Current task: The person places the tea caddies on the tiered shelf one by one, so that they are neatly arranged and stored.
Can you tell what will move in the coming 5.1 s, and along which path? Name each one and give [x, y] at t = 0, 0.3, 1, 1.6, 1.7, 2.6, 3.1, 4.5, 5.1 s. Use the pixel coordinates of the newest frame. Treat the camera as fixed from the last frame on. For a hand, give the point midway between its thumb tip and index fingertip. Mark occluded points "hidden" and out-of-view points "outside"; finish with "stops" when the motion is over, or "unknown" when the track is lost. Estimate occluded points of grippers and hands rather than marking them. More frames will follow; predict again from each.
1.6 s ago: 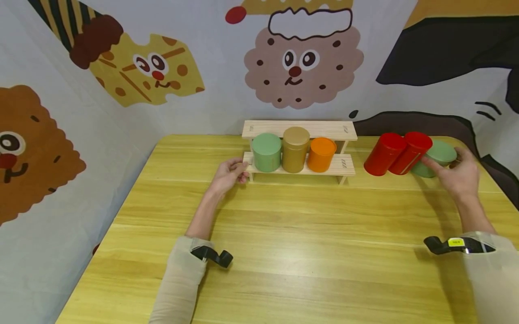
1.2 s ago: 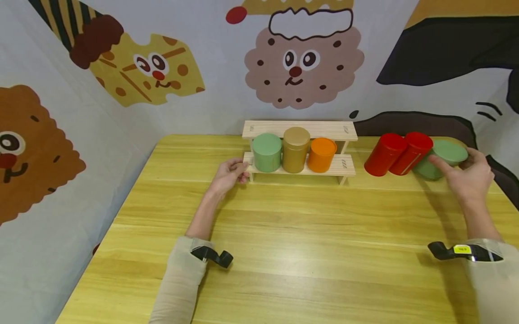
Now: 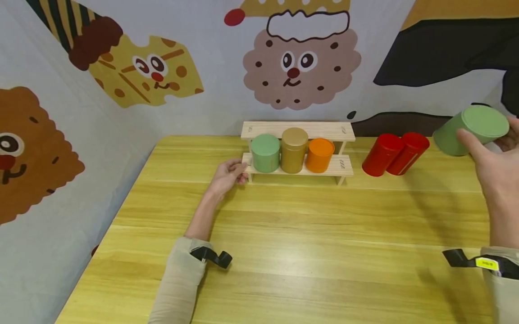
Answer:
green tea caddy: [470, 130] [455, 122] [402, 114] [357, 108] [352, 107] [302, 103] [283, 104] [266, 112] [265, 116]
right hand: [486, 125] [473, 115] [416, 106] [366, 101] [359, 99] [305, 94] [287, 95] [268, 102] [267, 108]

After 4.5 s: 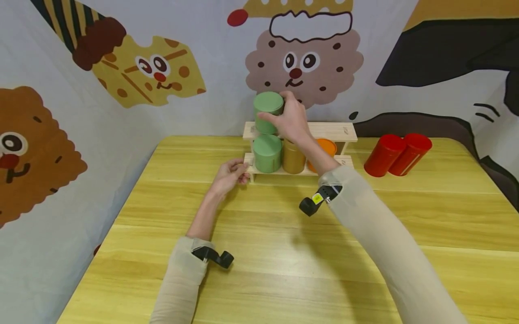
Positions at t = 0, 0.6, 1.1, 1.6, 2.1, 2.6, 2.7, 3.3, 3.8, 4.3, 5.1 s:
right hand: [271, 102] [270, 108] [271, 104] [276, 97] [294, 93] [322, 97] [329, 98] [368, 110] [407, 119] [433, 131] [422, 145]

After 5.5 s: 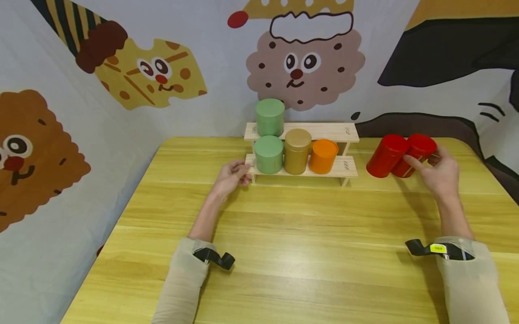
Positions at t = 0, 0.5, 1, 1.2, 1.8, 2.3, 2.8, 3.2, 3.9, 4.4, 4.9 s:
tall red tea caddy: [414, 156] [417, 157] [435, 145] [443, 141] [438, 128] [396, 120] [360, 113] [338, 106] [313, 105] [302, 109] [298, 110]
right hand: [420, 150] [424, 149] [447, 134] [455, 130] [448, 117] [404, 108] [367, 100] [344, 93] [317, 95] [305, 99] [301, 101]

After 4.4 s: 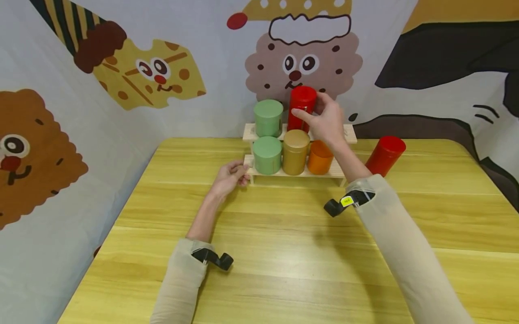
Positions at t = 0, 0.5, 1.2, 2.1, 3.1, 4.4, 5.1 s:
tall red tea caddy: [386, 156] [386, 156] [386, 156] [386, 156] [386, 156] [384, 157] [389, 145]
right hand: [304, 101] [299, 102] [312, 103] [352, 109] [396, 128] [392, 146] [399, 132]

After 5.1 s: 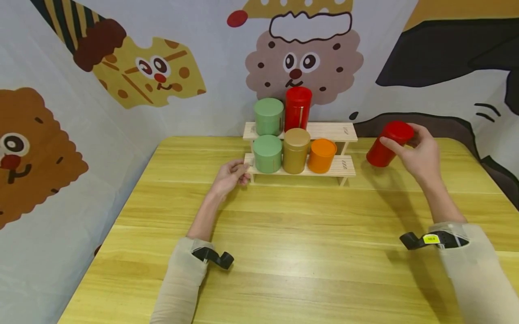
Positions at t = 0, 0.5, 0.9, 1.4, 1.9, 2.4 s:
tall red tea caddy: [389, 144] [391, 127] [383, 116] [360, 113] [341, 112] [332, 112]
right hand: [399, 131] [399, 111] [390, 101] [367, 95] [345, 96] [335, 96]

